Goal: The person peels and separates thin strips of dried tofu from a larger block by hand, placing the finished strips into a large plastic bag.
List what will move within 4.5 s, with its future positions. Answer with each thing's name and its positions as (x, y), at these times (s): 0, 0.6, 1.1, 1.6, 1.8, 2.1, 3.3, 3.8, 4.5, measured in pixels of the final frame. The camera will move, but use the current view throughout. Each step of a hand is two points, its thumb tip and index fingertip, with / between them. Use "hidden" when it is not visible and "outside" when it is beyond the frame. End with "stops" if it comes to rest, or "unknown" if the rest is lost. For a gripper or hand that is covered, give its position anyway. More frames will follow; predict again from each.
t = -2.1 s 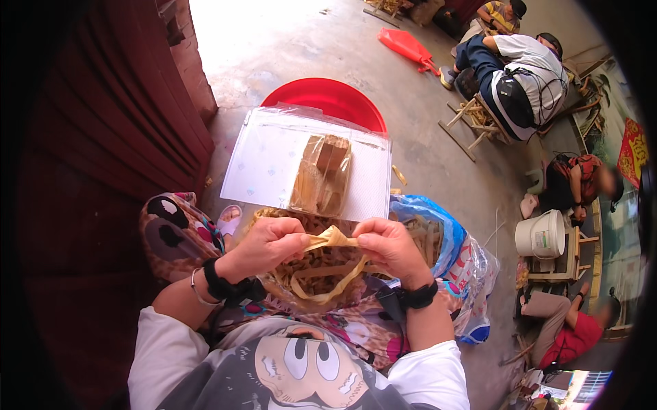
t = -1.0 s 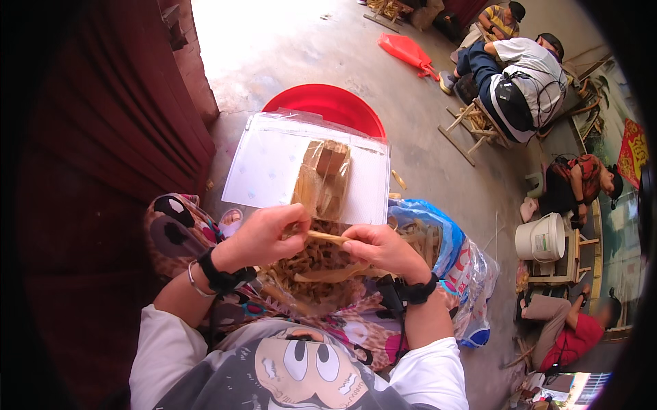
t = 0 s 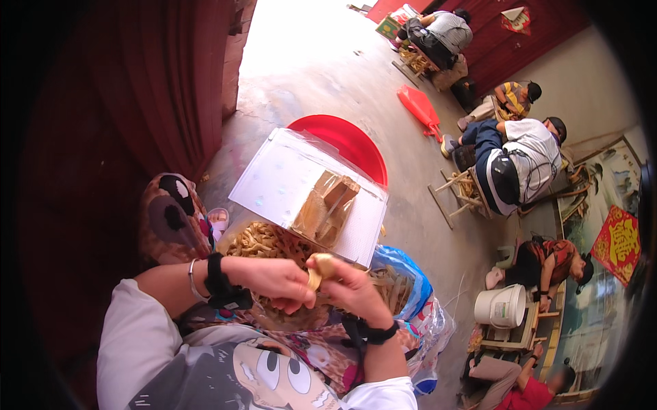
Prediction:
long pale yellow dried tofu strip: (320, 266) (319, 273) (323, 256) (318, 270) (314, 282) (327, 239) (314, 279) (324, 263) (314, 271)
left hand: (313, 297)/(305, 310) (314, 272)/(316, 263) (316, 263)/(305, 259) (312, 253)/(312, 257) (312, 272)/(310, 276) (302, 233)/(309, 224) (302, 262)/(318, 253) (309, 266)/(312, 266) (310, 276)/(305, 268)
right hand: (324, 284)/(315, 261) (328, 261)/(320, 262) (326, 268)/(313, 260) (334, 271)/(331, 270) (322, 273)/(319, 270) (349, 251)/(345, 250) (322, 274)/(312, 275) (320, 273)/(317, 267) (313, 277)/(309, 271)

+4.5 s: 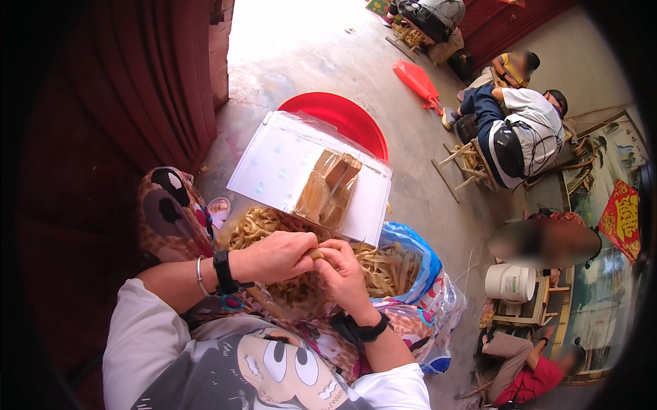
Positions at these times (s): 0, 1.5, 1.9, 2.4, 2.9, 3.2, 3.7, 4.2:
long pale yellow dried tofu strip: (317, 254) (319, 262) (340, 196) (315, 235) (338, 248) (320, 272) (324, 250) (323, 257)
left hand: (313, 260)/(308, 252) (312, 260)/(310, 262) (306, 199)/(316, 194) (289, 207)/(297, 201) (317, 256)/(326, 250) (317, 259)/(324, 250) (313, 251)/(310, 243) (309, 232)/(313, 239)
right hand: (317, 261)/(312, 255) (327, 259)/(326, 254) (355, 216)/(357, 213) (334, 273)/(323, 266) (328, 256)/(321, 247) (325, 255)/(315, 246) (332, 254)/(319, 237) (340, 251)/(336, 250)

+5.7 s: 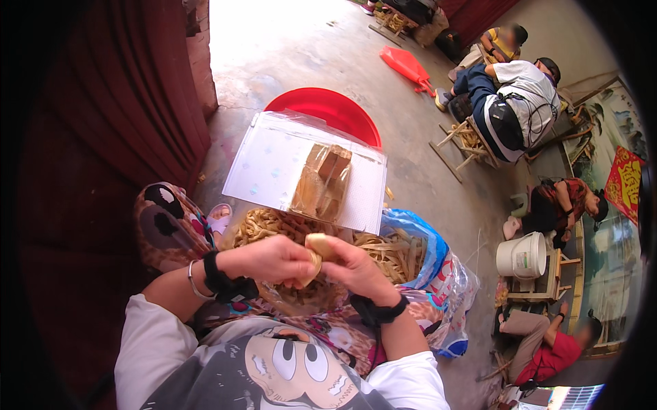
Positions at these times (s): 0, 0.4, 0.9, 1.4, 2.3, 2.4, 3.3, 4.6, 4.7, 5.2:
long pale yellow dried tofu strip: (317, 249) (330, 243) (318, 245) (325, 234) (333, 199) (336, 207) (334, 242) (315, 246) (312, 255) (322, 248)
left hand: (313, 270)/(304, 281) (309, 240)/(316, 235) (308, 242)/(310, 231) (304, 234)/(298, 238) (299, 205)/(304, 198) (292, 210)/(299, 202) (311, 245)/(317, 233) (307, 229)/(314, 236) (309, 237)/(317, 244) (301, 231)/(302, 234)
right hand: (322, 262)/(313, 236) (331, 245)/(322, 235) (318, 255)/(312, 241) (343, 240)/(337, 237) (347, 214)/(349, 209) (349, 218)/(352, 212) (336, 242)/(328, 235) (332, 240)/(329, 241) (325, 243)/(322, 242) (338, 259)/(337, 267)

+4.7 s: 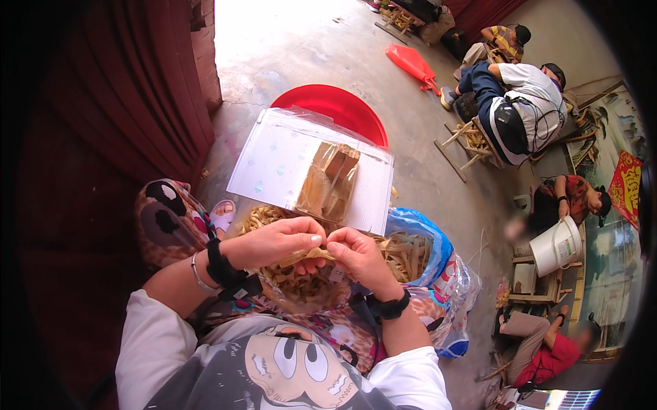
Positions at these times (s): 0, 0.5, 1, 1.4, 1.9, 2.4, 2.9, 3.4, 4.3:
long pale yellow dried tofu strip: (319, 254) (329, 247) (335, 246) (343, 197) (325, 232) (334, 247) (326, 259) (329, 237) (331, 219)
left hand: (317, 237)/(324, 244) (308, 230)/(309, 233) (302, 232)/(302, 234) (308, 200)/(314, 192) (293, 218)/(302, 209) (309, 240)/(316, 242) (320, 254)/(323, 243) (319, 245)/(313, 240) (305, 220)/(308, 214)
right hand: (333, 242)/(329, 242) (345, 259)/(344, 267) (361, 252)/(359, 260) (362, 214)/(364, 209) (339, 264)/(328, 260) (327, 258)/(326, 243) (332, 249)/(324, 237) (334, 241)/(321, 236) (350, 235)/(349, 233)

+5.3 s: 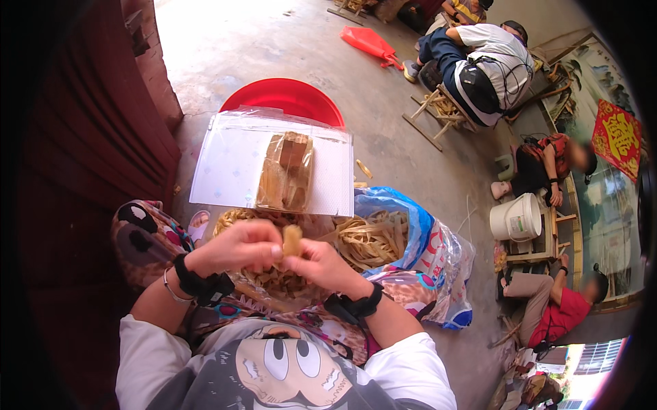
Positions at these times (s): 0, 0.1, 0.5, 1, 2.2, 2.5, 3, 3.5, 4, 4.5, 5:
long pale yellow dried tofu strip: (292, 242) (301, 236) (296, 263) (289, 252) (293, 250) (291, 206) (299, 198) (292, 244) (292, 247) (297, 232) (293, 245)
left hand: (282, 260)/(286, 255) (284, 249)/(290, 235) (288, 256)/(291, 243) (277, 248)/(276, 239) (279, 247)/(277, 246) (265, 210)/(267, 202) (262, 210)/(268, 200) (270, 228)/(276, 218) (261, 250)/(257, 249) (287, 242)/(296, 236) (283, 248)/(284, 237)
right hand: (286, 264)/(279, 252) (293, 248)/(286, 243) (294, 249)/(286, 240) (292, 257)/(278, 250) (302, 241)/(300, 237) (314, 214)/(312, 212) (318, 204)/(319, 203) (302, 250)/(297, 255) (315, 262)/(304, 257) (304, 244)/(296, 240) (293, 250)/(288, 235)

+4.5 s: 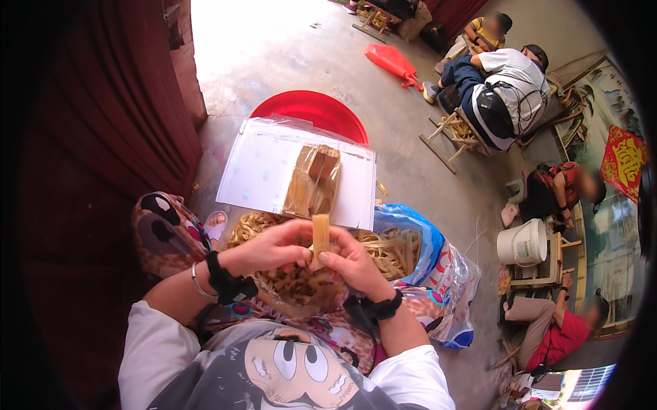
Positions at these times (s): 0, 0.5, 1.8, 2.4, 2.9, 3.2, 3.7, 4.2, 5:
long pale yellow dried tofu strip: (320, 238) (314, 250) (324, 193) (339, 205) (331, 223) (319, 244) (319, 257) (312, 243) (312, 249)
left hand: (310, 247)/(318, 242) (304, 253)/(307, 242) (295, 200)/(301, 194) (278, 213)/(281, 206) (275, 226)/(276, 221) (299, 244)/(301, 244) (314, 246)/(318, 238) (305, 245)/(299, 241) (301, 237)/(301, 239)
right hand: (325, 250)/(318, 246) (314, 255)/(310, 241) (341, 212)/(342, 207) (349, 213)/(351, 212) (339, 251)/(328, 240) (316, 253)/(316, 236) (325, 238)/(313, 236) (317, 252)/(306, 244) (326, 247)/(325, 245)

